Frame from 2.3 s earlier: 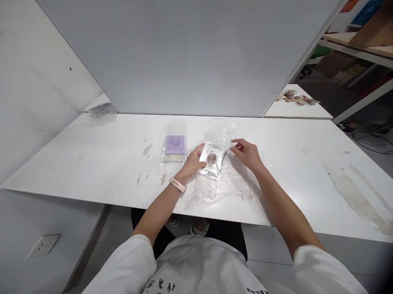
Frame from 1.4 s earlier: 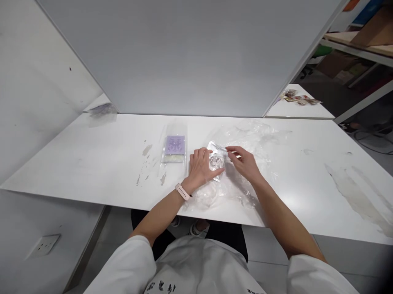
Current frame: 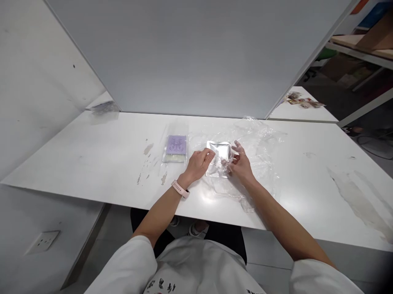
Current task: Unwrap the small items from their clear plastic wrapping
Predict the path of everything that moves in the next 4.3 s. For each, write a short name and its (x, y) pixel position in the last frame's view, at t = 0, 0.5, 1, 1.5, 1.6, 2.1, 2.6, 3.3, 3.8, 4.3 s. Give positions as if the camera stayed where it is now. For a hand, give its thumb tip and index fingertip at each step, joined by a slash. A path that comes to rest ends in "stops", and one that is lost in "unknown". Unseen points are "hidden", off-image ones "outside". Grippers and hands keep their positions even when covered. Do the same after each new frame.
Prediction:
silver foil packet: (218, 158) (225, 154) (253, 153) (237, 152) (231, 152) (229, 154) (229, 155) (220, 166) (277, 144) (316, 132)
left hand: (214, 153)/(215, 158) (215, 173)/(196, 171) (209, 161)/(211, 158) (194, 161)/(202, 147) (194, 159)/(200, 146) (212, 156)/(209, 147) (211, 157)/(210, 149) (218, 158)/(211, 151) (194, 150)/(197, 148) (230, 184)/(234, 170)
right hand: (221, 161)/(233, 141) (234, 152)/(235, 155) (247, 148)/(238, 153) (233, 149)/(230, 156) (233, 149)/(228, 155) (229, 155)/(225, 154) (229, 155)/(223, 155) (218, 173)/(216, 169) (274, 144)/(269, 141) (316, 132)/(314, 133)

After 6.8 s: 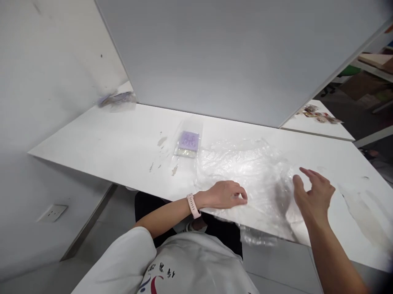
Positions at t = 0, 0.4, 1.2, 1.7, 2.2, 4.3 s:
large clear plastic sheet: (249, 181) (247, 183) (265, 172) stops
purple square packet: (188, 144) (189, 143) (207, 154) (202, 159) (205, 159) (203, 164)
clear plastic sleeve: (188, 141) (188, 143) (203, 159) (200, 166) (205, 161) (204, 161)
left hand: (248, 203)/(248, 202) (200, 152)/(197, 140) (208, 164)/(205, 154) (193, 151)/(199, 153) (203, 163)/(207, 152) (208, 160)/(208, 155)

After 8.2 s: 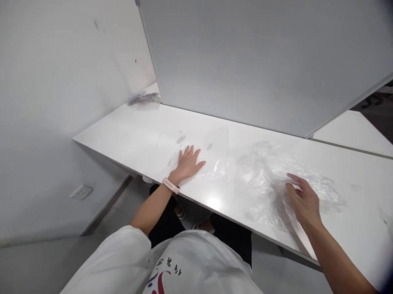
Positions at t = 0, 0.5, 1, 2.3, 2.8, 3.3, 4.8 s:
large clear plastic sheet: hidden (219, 160) (223, 180) (119, 154) (115, 97) (112, 60) hidden
left hand: (206, 162)/(202, 152) (215, 181)/(203, 151) (199, 173)/(204, 172) (123, 164)/(117, 160) unknown

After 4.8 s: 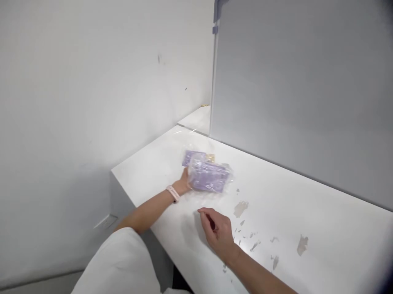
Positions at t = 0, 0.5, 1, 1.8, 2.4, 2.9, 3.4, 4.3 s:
right hand: (204, 216)/(196, 215) outside outside outside outside outside outside unknown

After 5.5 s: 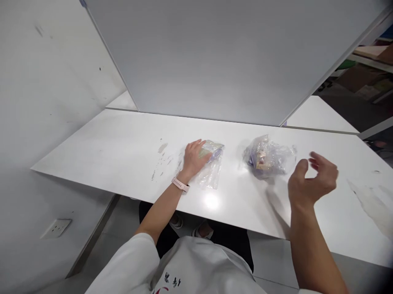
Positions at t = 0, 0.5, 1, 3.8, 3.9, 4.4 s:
purple square packet: (210, 150) (202, 142) (199, 137) (219, 163) (216, 164) (218, 161)
small flat clear plastic bag: (209, 173) (209, 173) (218, 173) (139, 128) stops
crinkled clear plastic wrap: (208, 153) (202, 144) (198, 134) (211, 167) (209, 170) (206, 172)
left hand: (210, 156)/(206, 142) (198, 145)/(198, 145) (195, 140)/(191, 140) (216, 166)/(214, 163) (208, 160)/(208, 157) (194, 149)/(196, 145)
right hand: (294, 160)/(303, 152) (225, 157)/(226, 152) (219, 162)/(224, 149) (219, 161)/(228, 148) (220, 161)/(228, 148) (225, 158)/(232, 146)

